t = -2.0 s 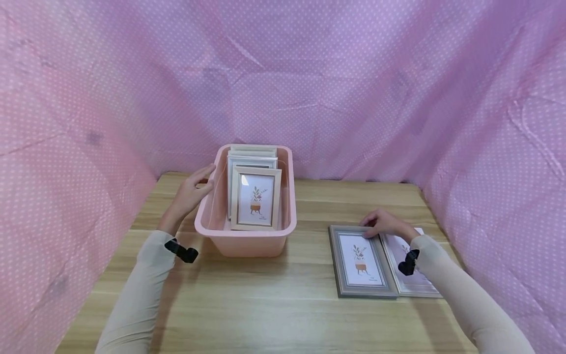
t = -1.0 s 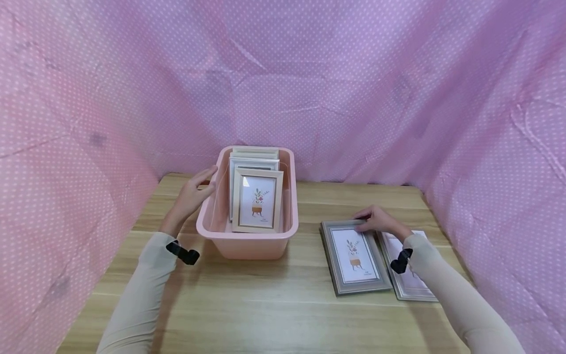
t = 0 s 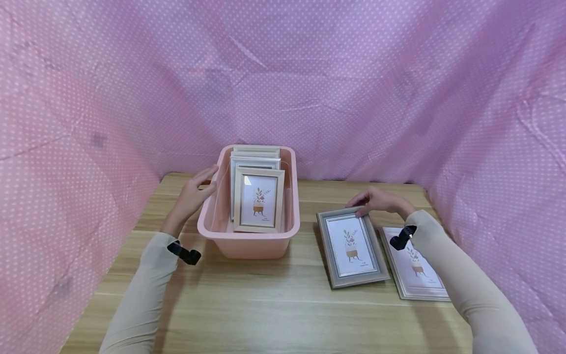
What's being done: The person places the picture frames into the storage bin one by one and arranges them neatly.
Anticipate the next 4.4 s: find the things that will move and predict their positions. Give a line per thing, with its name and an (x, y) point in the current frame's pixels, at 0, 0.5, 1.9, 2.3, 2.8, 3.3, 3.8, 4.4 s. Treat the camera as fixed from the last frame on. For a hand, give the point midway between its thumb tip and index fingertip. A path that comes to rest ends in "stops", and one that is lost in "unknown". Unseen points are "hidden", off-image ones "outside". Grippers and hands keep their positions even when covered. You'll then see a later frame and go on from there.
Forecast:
silver-gray picture frame: (351, 247) (351, 241) (348, 220) (347, 216) (346, 211) (345, 202) (343, 191) (340, 179)
right hand: (351, 213) (353, 206) (361, 187) (361, 184) (360, 180) (360, 171) (358, 159) (358, 145)

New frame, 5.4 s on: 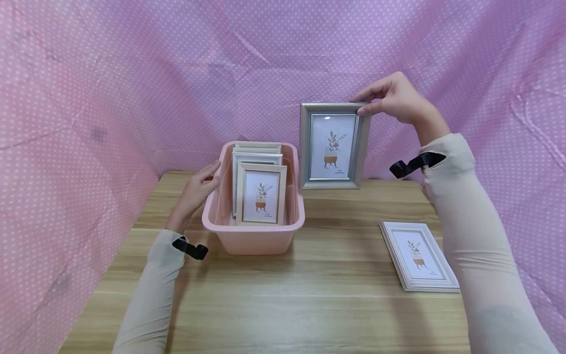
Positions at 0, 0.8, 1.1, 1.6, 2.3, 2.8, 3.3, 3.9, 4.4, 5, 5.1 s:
silver-gray picture frame: (333, 147) (308, 139) (300, 139) (289, 139) (280, 147) (276, 149) (275, 159) (271, 173) (269, 180) (267, 189) (266, 190)
right hand: (355, 105) (333, 96) (326, 98) (317, 102) (307, 110) (303, 112) (301, 127) (298, 145) (295, 152) (289, 162) (288, 163)

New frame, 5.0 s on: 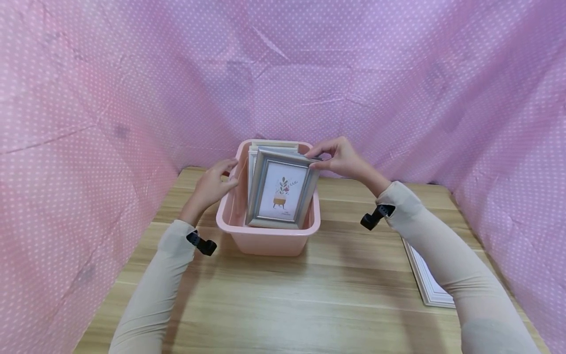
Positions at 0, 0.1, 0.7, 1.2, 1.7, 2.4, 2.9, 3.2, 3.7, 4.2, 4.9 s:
silver-gray picture frame: (282, 191) (282, 193) (281, 199) (281, 202) (280, 202) (278, 206) stops
right hand: (307, 163) (306, 165) (301, 172) (300, 174) (298, 174) (291, 178) stops

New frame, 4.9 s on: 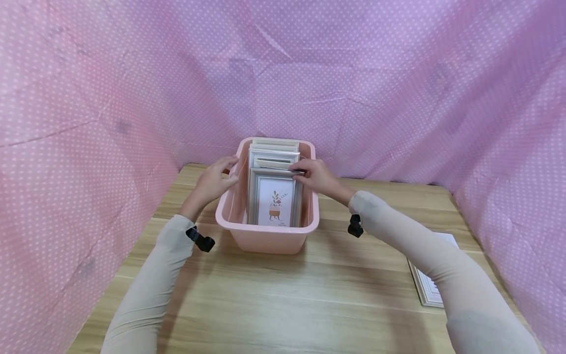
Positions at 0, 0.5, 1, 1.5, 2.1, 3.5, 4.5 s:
right hand: (289, 173) (288, 173) (286, 173) (290, 167) (301, 164) (414, 196) (440, 234)

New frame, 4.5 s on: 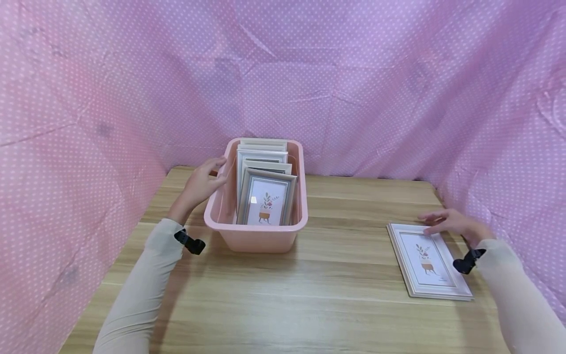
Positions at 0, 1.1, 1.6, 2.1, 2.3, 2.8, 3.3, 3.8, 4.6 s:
white picture frame: (426, 260) (411, 238) (395, 225) (394, 233) (403, 242) (410, 247) (400, 240) (387, 231) (374, 225)
right hand: (423, 227) (417, 226) (415, 226) (415, 224) (418, 224) (417, 219) (413, 215) (412, 212) (406, 203)

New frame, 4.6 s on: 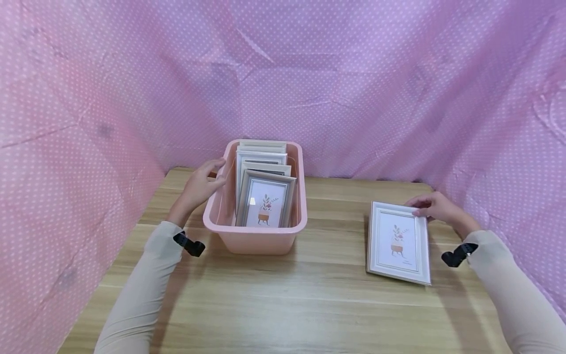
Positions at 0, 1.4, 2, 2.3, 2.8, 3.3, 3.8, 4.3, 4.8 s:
white picture frame: (398, 242) (375, 211) (364, 191) (359, 182) (353, 172) (348, 169) (347, 165) (340, 154) (322, 149)
right hand: (411, 211) (396, 181) (386, 160) (382, 149) (376, 140) (374, 132) (374, 125) (369, 115) (354, 111)

